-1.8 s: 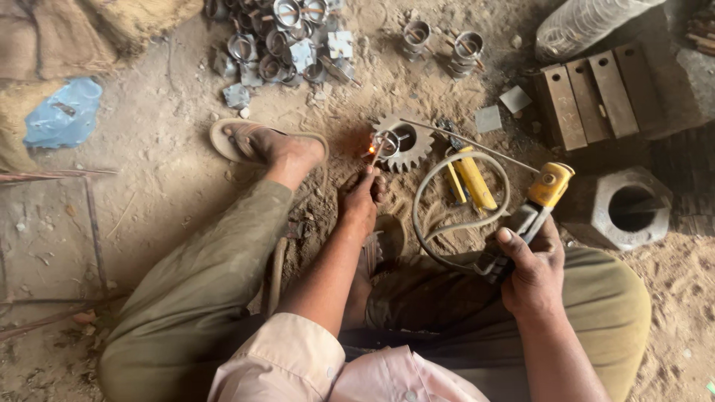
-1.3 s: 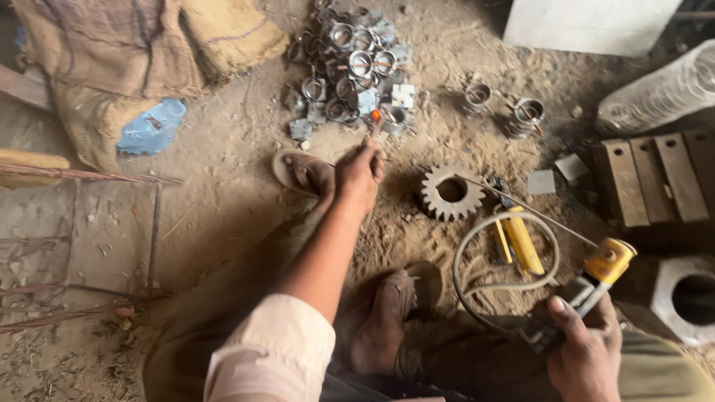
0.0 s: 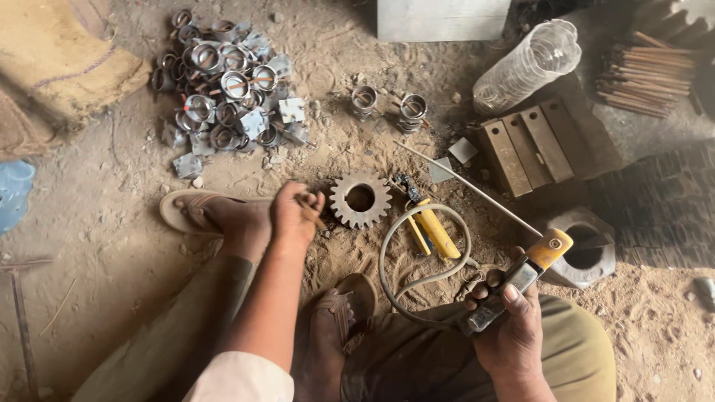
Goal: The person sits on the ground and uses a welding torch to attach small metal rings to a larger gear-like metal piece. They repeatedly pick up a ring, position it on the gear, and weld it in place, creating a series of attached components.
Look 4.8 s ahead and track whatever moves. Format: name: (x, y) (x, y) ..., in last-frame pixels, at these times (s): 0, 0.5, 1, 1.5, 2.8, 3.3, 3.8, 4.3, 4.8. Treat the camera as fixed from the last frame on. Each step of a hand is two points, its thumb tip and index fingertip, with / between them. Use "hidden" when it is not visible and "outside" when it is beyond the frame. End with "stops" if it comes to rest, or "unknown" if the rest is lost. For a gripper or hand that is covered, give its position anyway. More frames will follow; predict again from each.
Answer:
yellow and black welding electrode holder: (525, 271) (560, 271) (552, 270) (550, 274) (526, 286) (522, 285) (525, 283) (504, 298) (490, 290)
small metal ring fitting: (413, 107) (413, 107) (421, 109) (367, 162) (338, 222) (337, 221) (340, 221) (343, 213) (343, 207)
left hand: (303, 184)/(298, 186) (402, 133)/(409, 95) (396, 118)/(422, 93) (371, 178)/(363, 144) (325, 235)/(319, 226) (324, 232)/(320, 226) (293, 229)/(300, 228) (347, 245)/(338, 213) (352, 240)/(342, 209)
right hand: (510, 292)/(516, 253) (550, 289)/(546, 251) (543, 284)/(540, 254) (538, 284)/(537, 254) (513, 294)/(519, 268) (508, 292)/(505, 280) (509, 291)/(513, 269) (476, 307)/(495, 287) (464, 309)/(482, 279)

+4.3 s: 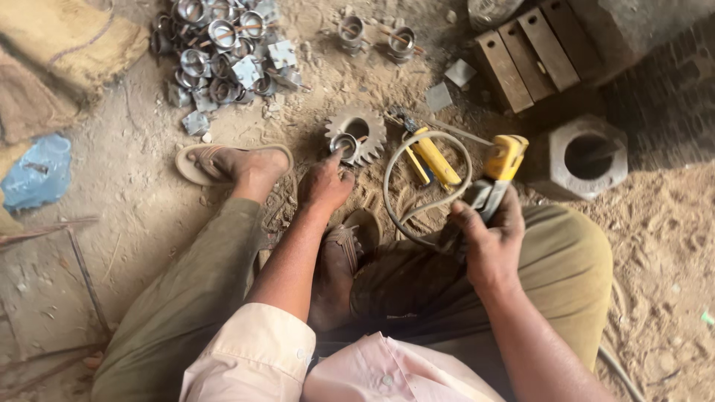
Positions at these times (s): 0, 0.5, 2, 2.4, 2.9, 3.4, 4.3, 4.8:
yellow and black welding electrode holder: (489, 192) (476, 188) (465, 184) (471, 183) (467, 184) (476, 180) (470, 179) (469, 180)
right hand: (462, 204)/(482, 184) (449, 207)/(470, 179) (440, 202)/(458, 175) (444, 201)/(459, 176) (439, 204)/(458, 176) (447, 198)/(462, 180) (444, 198)/(456, 179) (442, 197)/(454, 180)

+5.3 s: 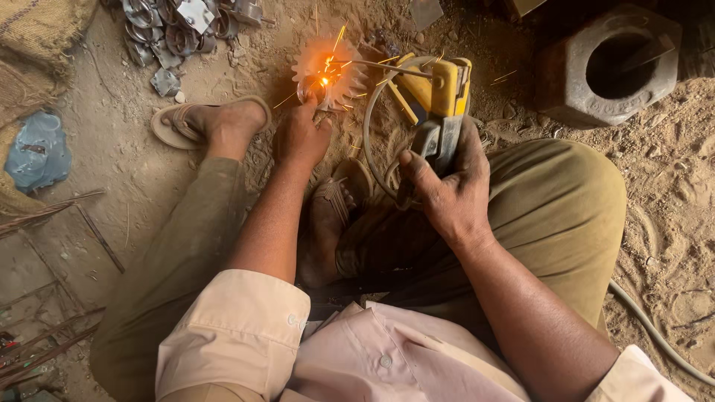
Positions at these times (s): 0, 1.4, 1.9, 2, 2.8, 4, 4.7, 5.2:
yellow and black welding electrode holder: (444, 125) (427, 129) (462, 115) (462, 116) (453, 115) (308, 257) (310, 252) (309, 249)
small metal ring fitting: (316, 87) hidden (315, 90) (316, 90) (315, 84) (277, 132) stops
left hand: (328, 121)/(316, 96) (328, 117)/(322, 97) (331, 124)/(318, 94) (332, 125)/(317, 93) (336, 122)/(314, 89) (198, 265)/(201, 240) (190, 276)/(193, 250) (202, 272)/(201, 248)
right hand: (405, 155)/(429, 120) (396, 161)/(425, 113) (422, 141)/(443, 116) (426, 139)/(445, 115) (414, 144)/(441, 112) (328, 269)/(285, 244) (329, 261)/(287, 238) (322, 259)/(291, 236)

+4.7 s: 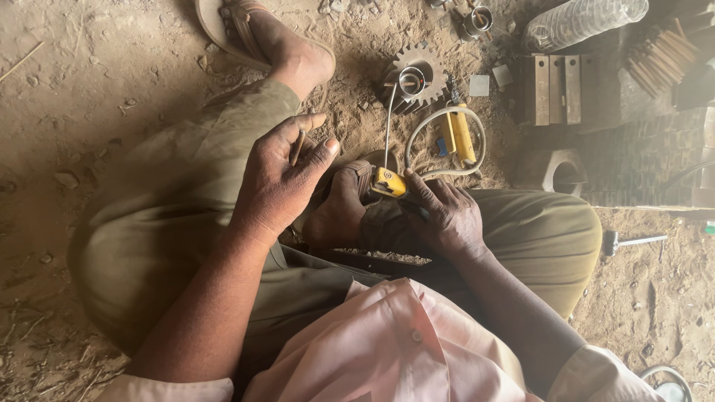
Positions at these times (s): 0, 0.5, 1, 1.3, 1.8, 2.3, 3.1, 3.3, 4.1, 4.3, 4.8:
yellow and black welding electrode holder: (409, 194) (412, 191) (412, 191) (413, 189) (414, 187) (416, 187) (448, 177) (554, 148) (573, 136) (574, 132) (565, 133)
small metal ring fitting: (411, 80) (411, 80) (411, 80) (411, 80) (411, 80) (411, 80) (411, 80) (411, 80) (422, 66) (421, 65) (412, 66)
short copper-coloured rod: (297, 146) (300, 149) (302, 153) (302, 152) (302, 152) (300, 153) (295, 153) (330, 129) (412, 70) stops
left hand: (337, 144)/(329, 119) (337, 148)/(328, 123) (338, 149)/(334, 126) (337, 150)/(330, 126) (337, 150)/(330, 126) (337, 150)/(327, 126) (329, 152)/(317, 128) (322, 136)/(334, 126) (398, 73)/(396, 76) (410, 81)/(411, 81) (406, 87)/(410, 89)
right hand: (409, 212)/(409, 170) (409, 206)/(412, 171) (411, 209)/(412, 169) (411, 208)/(411, 168) (411, 208)/(412, 167) (409, 205)/(416, 165) (426, 191)/(447, 148) (506, 152)/(545, 129) (540, 138)/(565, 124) (540, 134)/(561, 123) (534, 134)/(553, 123)

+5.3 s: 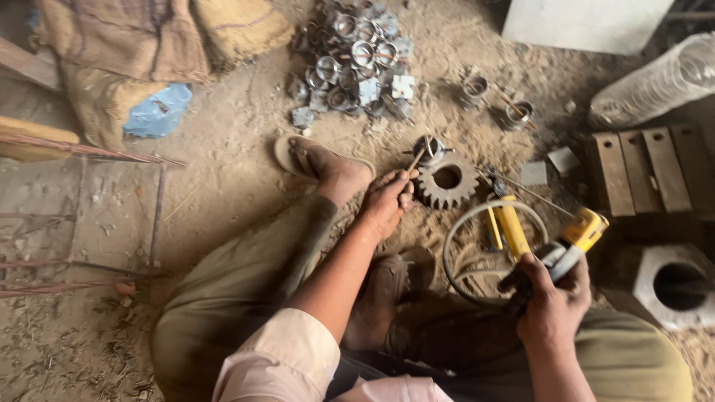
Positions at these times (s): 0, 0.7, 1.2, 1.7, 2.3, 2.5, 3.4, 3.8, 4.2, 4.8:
yellow and black welding electrode holder: (566, 252) (571, 265) (583, 269) (610, 279) (623, 271) (618, 268) (610, 277) (599, 283) (591, 281) (589, 279)
small metal ring fitting: (429, 150) (329, 46) (327, 41) (327, 41) (327, 41) (327, 41) (327, 41) (327, 41) (327, 41) hidden
small metal ring fitting: (520, 113) (520, 113) (520, 113) (520, 113) (520, 113) (521, 121) (428, 195) stops
short copper-coloured rod: (416, 161) (321, 51) (364, 117) hidden hidden hidden hidden hidden hidden hidden
left hand: (405, 175)/(414, 177) (323, 61)/(327, 63) (370, 136)/(372, 135) (451, 130)/(451, 138) (514, 116)/(541, 83) (508, 117)/(538, 94) (437, 207)/(437, 158) (430, 215)/(421, 169) (410, 206)/(407, 196) (413, 204)/(410, 195)
right hand: (530, 255)/(548, 250) (540, 271)/(559, 264) (545, 271)/(574, 262) (571, 280)/(611, 263) (584, 270)/(629, 258) (582, 265)/(624, 256) (570, 274)/(598, 273) (560, 278)/(587, 273) (555, 279)/(585, 272) (554, 278)/(581, 271)

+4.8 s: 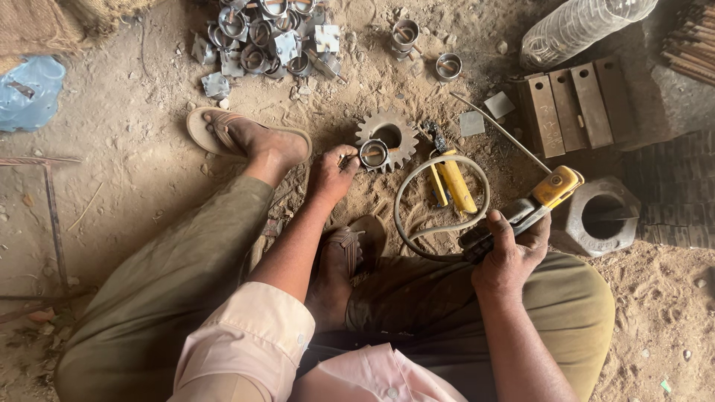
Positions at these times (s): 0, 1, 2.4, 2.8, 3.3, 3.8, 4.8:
yellow and black welding electrode holder: (528, 209) (504, 212) (492, 207) (493, 207) (490, 207) stops
left hand: (359, 162)/(355, 153) (361, 131)/(362, 124) stops
right hand: (495, 214)/(521, 203) (470, 226)/(498, 200) (465, 219)/(483, 195) (464, 220)/(485, 195) (462, 222)/(485, 195) stops

